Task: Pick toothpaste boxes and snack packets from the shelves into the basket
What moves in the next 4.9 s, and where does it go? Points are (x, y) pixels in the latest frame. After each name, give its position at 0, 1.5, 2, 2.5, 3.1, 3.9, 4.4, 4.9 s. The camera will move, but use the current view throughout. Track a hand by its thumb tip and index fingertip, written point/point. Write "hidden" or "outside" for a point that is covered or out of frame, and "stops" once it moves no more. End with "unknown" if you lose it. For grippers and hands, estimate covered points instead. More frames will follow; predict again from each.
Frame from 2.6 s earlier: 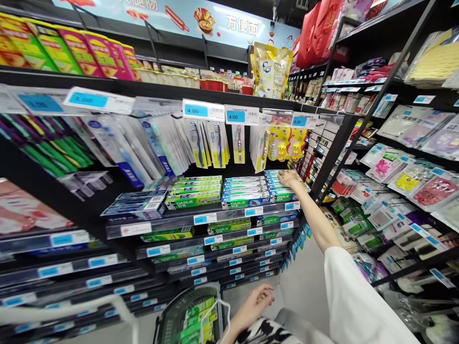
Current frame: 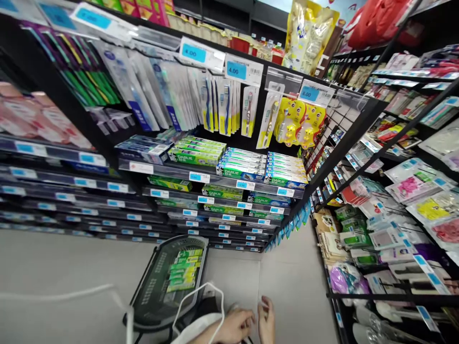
green and yellow toothpaste boxes: hidden hidden hidden (170, 276) (170, 276) (169, 279) (107, 280) (63, 330)
left hand: (253, 335)/(257, 330) (130, 343)/(142, 332) unknown
right hand: (260, 305)/(260, 299) (143, 333)/(150, 317) (140, 303)/(142, 297) (175, 269)/(174, 267) (181, 279)/(188, 263) (175, 284)/(183, 278) (117, 283)/(125, 279) (82, 339)/(101, 319)

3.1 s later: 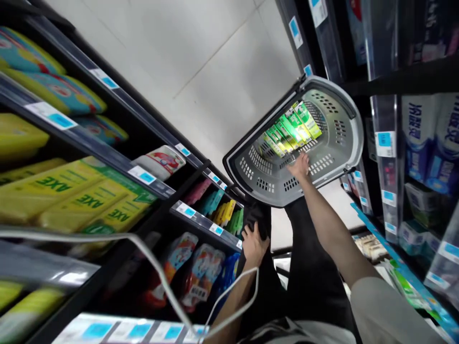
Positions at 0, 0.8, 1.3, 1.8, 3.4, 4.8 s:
green and yellow toothpaste boxes: (278, 141) (278, 153) outside hidden hidden hidden
left hand: (265, 236)/(256, 222) (264, 236)/(259, 225) (223, 334)/(262, 273) unknown
right hand: (285, 164)/(302, 150) (278, 163)/(286, 162) outside unknown

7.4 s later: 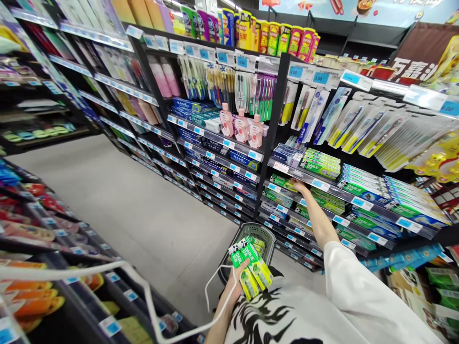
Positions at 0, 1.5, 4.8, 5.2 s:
green and yellow toothpaste boxes: (246, 270) (245, 279) (247, 271) (255, 269)
left hand: (251, 259)/(249, 252) (248, 266)/(251, 264) (252, 253)/(253, 250) (258, 271)/(256, 255)
right hand: (290, 180)/(288, 180) (267, 279)/(261, 281) (261, 282)/(255, 287) (260, 283)/(257, 277)

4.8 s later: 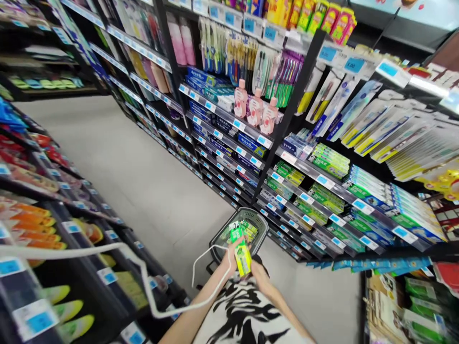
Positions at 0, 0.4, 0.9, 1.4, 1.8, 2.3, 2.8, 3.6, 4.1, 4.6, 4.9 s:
left hand: (247, 235)/(248, 232) (251, 252)/(250, 238) (244, 246)/(243, 233) (242, 244)/(243, 232) (241, 244)/(241, 231) (242, 247)/(240, 238) (251, 253)/(245, 242) (250, 250)/(245, 240) (252, 255)/(245, 240) stops
right hand: (252, 262)/(246, 266) (251, 262)/(249, 257) (267, 250)/(260, 253) (268, 249)/(261, 248) (265, 248)/(259, 251) (238, 277)/(242, 259) (251, 264)/(255, 253) stops

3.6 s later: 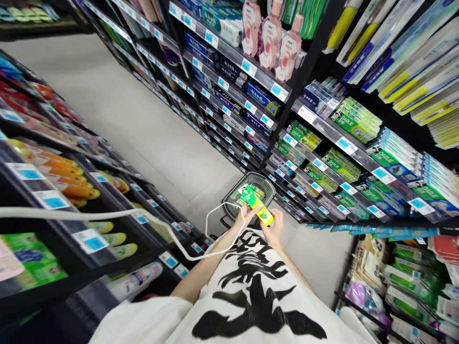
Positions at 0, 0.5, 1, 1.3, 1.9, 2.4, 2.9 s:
right hand: (264, 219)/(267, 210) (264, 218)/(268, 210) (263, 218)/(268, 210) (264, 218)/(268, 210) (263, 217)/(269, 210) (269, 214)/(269, 209) (277, 212)/(274, 213)

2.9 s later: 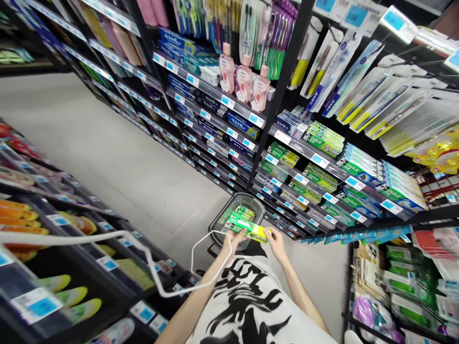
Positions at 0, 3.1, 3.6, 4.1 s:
green and yellow toothpaste boxes: (248, 227) hidden (282, 151) (282, 151)
left hand: (246, 227)/(245, 227) (254, 234)/(256, 232) (249, 236)/(251, 235) (251, 234)/(252, 233)

